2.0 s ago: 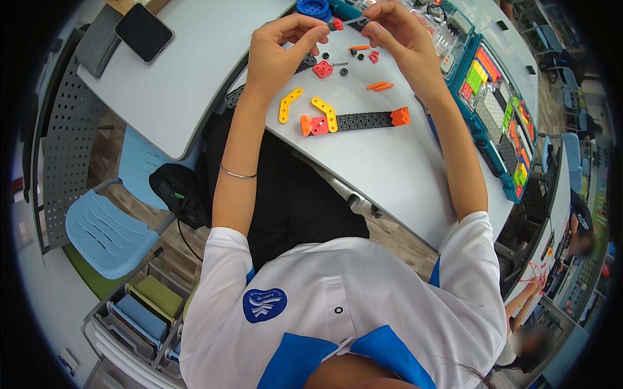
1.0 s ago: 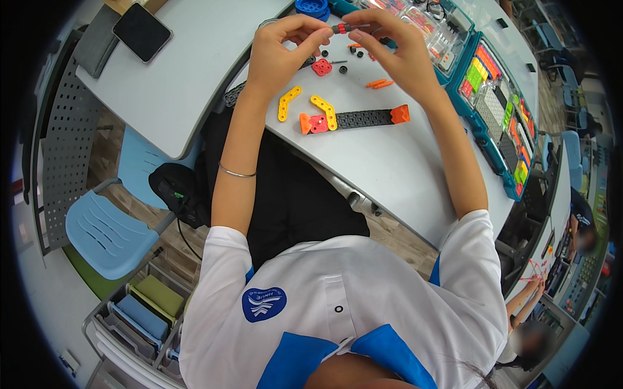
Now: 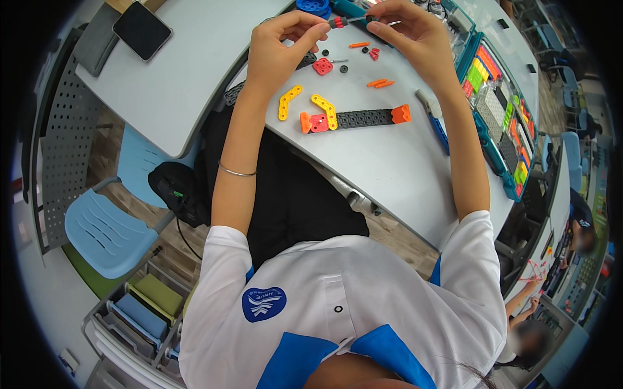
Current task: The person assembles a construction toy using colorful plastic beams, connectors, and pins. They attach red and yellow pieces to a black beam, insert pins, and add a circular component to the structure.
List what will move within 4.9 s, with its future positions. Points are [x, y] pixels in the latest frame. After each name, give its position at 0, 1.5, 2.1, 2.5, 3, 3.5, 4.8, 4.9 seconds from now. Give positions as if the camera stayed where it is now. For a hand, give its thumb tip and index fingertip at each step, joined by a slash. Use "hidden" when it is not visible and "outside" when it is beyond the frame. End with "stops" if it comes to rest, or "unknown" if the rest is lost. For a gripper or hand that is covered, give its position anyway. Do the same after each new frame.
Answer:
metal axle with red connector: [338, 22] [337, 22] [343, 28] outside outside [313, 2] [331, 28] [332, 27]
small black spacer: [371, 18] [349, 20] [355, 26] hidden hidden hidden hidden hidden
gray wheel with black tire: hidden hidden hidden [273, 30] [283, 22] outside [347, 11] [350, 13]
left hand: [325, 31]/[325, 28] [324, 30]/[325, 28] [328, 35]/[328, 32] [235, 6]/[236, 6] [239, 5]/[240, 6] [306, 13]/[302, 12] [322, 36]/[321, 26] [317, 36]/[318, 27]
right hand: [372, 24]/[372, 14] [371, 19]/[371, 14] [360, 29]/[360, 20] [342, 30]/[340, 20] [289, 35]/[279, 5] outside [355, 18]/outside [358, 23]/outside

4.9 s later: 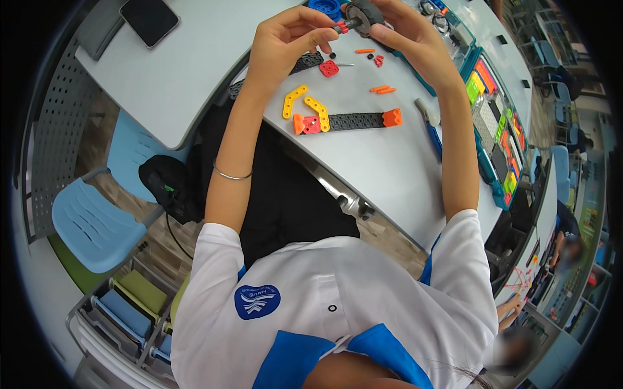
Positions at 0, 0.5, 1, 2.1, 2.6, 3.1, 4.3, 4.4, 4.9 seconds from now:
metal axle with red connector: [342, 27] [382, 51] [379, 99] hidden hidden hidden hidden hidden hidden
gray wheel with black tire: [363, 16] [403, 57] [405, 92] [377, 101] [385, 86] [385, 82] [384, 96] [383, 96] [382, 91]
black beam assembly with orange ends: [349, 122] [349, 122] [349, 122] [349, 122] [364, 107] stops
left hand: [327, 35]/[327, 26] [350, 61]/[345, 45] [373, 115]/[381, 81] [358, 115]/[361, 74] [361, 117]/[361, 74] [362, 109]/[364, 70] [367, 115]/[369, 64] [365, 115]/[367, 65] [366, 106]/[377, 63]
right hand: [369, 26]/outside [410, 61]/[390, 38] [400, 111]/[394, 72] [369, 123]/[362, 82] [378, 103]/[370, 67] [379, 97]/[371, 64] [374, 114]/[370, 78] [374, 115]/[371, 80] [371, 108]/[372, 64]

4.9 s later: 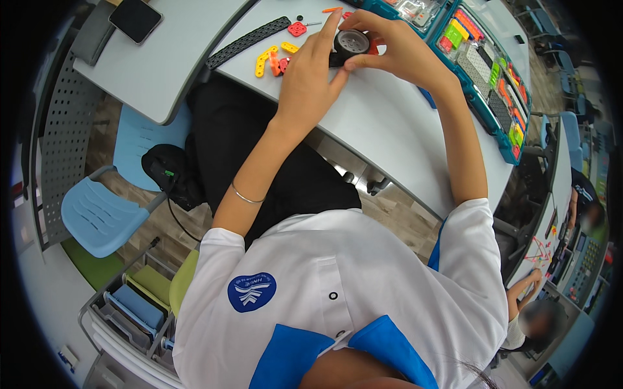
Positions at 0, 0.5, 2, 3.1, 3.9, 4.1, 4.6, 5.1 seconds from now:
black beam assembly with orange ends: [332, 60] [332, 55] [323, 55] [326, 54] [326, 54] [326, 54] [329, 52] [317, 53]
left hand: [343, 64]/[343, 19] [328, 47]/[345, 19] [348, 59]/[342, 17] [351, 53]/[341, 26] [351, 54]/[339, 26] [349, 54]/[337, 25] [347, 62]/[339, 24] [328, 70]/[312, 28]
right hand: [348, 64]/[341, 23] [368, 62]/[356, 30] [353, 58]/[346, 23] [359, 56]/[337, 3] [357, 58]/[345, 21] [357, 61]/[346, 28] [356, 62]/[346, 32] [362, 74]/[351, 24]

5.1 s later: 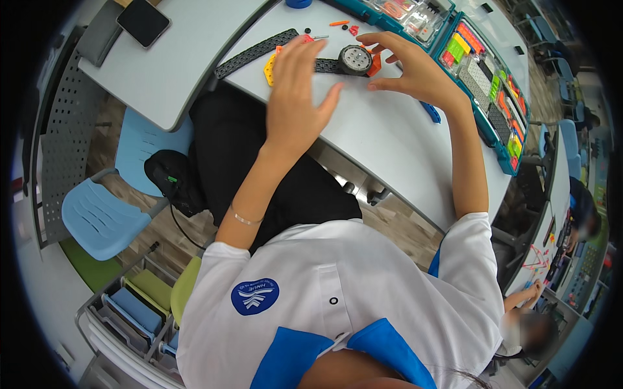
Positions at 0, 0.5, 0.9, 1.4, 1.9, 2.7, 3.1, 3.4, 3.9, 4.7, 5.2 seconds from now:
gray wheel with black tire: [355, 59] [357, 64] [370, 75] stops
black beam assembly with orange ends: [325, 66] [328, 69] [340, 84] stops
yellow bent beam: [269, 68] [269, 68] [270, 69] [288, 71] [313, 71] [396, 64] [396, 60] [389, 59] stops
long black perforated beam: [256, 52] [256, 52] [256, 52] [256, 52] [256, 52] [316, 61] [342, 74] [344, 74] [344, 76] [359, 79] [372, 95]
red square plate: [306, 39] [306, 39] [306, 39] [306, 39] [306, 39] [306, 39] [306, 39] [306, 39] [309, 44] [323, 63] [310, 64]
left hand: [335, 83]/[322, 41] [288, 84]/[272, 51] [273, 88]/[268, 62] [280, 86]/[276, 74] [304, 93]/[298, 79] [283, 79]/[281, 58] [317, 89]/[316, 65] [325, 91]/[319, 62] [313, 97]/[304, 67] [319, 100]/[318, 63] [331, 112]/[330, 78]
right hand: [368, 87]/[358, 38] [367, 84]/[348, 48] [382, 93]/[356, 58] [382, 100]/[366, 54] [336, 88]/[327, 66] [404, 65]/[395, 61] [403, 56]/[396, 51] [371, 47]/[367, 38] [314, 55]/[305, 41] [328, 68]/[318, 79] [338, 101]/[299, 59]

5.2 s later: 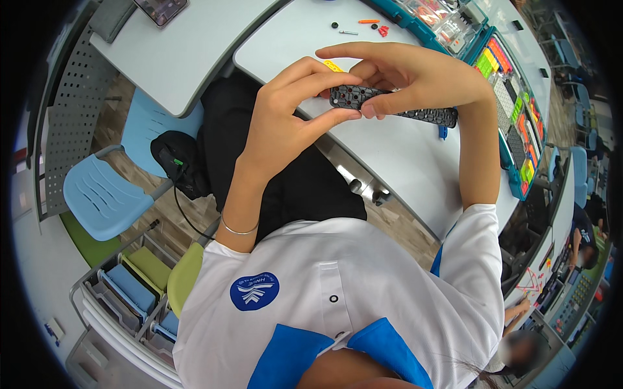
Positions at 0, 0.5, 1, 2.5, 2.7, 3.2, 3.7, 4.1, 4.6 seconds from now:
long black perforated beam: [397, 105] [378, 90] [340, 22] [277, 10] [288, 14] [282, 14] [272, 18] [260, 19] [267, 19]
red square plate: [338, 66] [323, 67] [308, 68] [292, 67] [298, 71] [292, 67] [292, 68] [286, 71] [287, 76]
thin metal screw: [348, 32] [348, 32] hidden hidden hidden [312, 68] [291, 65] [283, 67] hidden
left hand: [352, 116]/[355, 81] [331, 110]/[326, 76] [301, 79]/[309, 54] [245, 71]/[304, 57] [258, 72]/[313, 61] [257, 70]/[316, 67] [253, 74]/[305, 74] [246, 73]/[301, 74] [253, 82]/[309, 80]
right hand: [361, 107]/[323, 55] [371, 32]/[368, 15] [355, 36]/[345, 22] [314, 76]/[308, 30] [319, 75]/[317, 26] [314, 82]/[304, 29] [312, 82]/[297, 45] [307, 87]/[294, 51] [303, 91]/[287, 57]

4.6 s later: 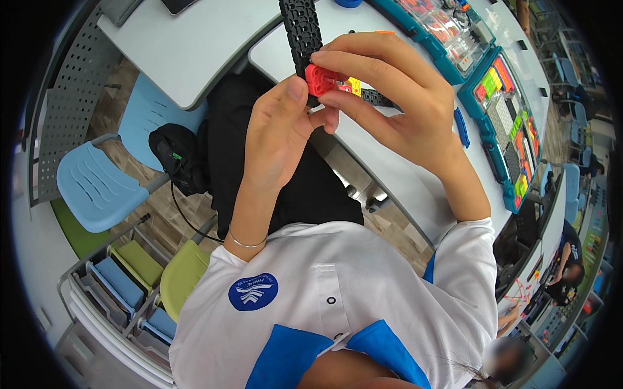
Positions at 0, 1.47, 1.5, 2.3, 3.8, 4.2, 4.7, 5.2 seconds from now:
long black perforated beam: [299, 19] [385, 94] [385, 94] [336, 27] [344, 36] [347, 37] [339, 35] [349, 40]
red square plate: [321, 80] hidden hidden [315, 59] [329, 114] [326, 118] [326, 114] [333, 108]
thin metal screw: hidden hidden hidden [298, 52] hidden hidden hidden [314, 106]
left hand: [279, 81]/[332, 85] [338, 103]/[339, 81] [339, 104]/[340, 81] [312, 67]/[307, 49] [303, 109]/[340, 120] [302, 110]/[339, 127] [294, 106]/[340, 120] [325, 115]/[333, 99]
right hand: [327, 96]/[320, 61] [430, 110]/[415, 67] [429, 109]/[414, 67] [424, 68]/[424, 59] [347, 103]/[348, 96] [340, 102]/[345, 95] [340, 99]/[347, 79] [338, 91]/[339, 69]

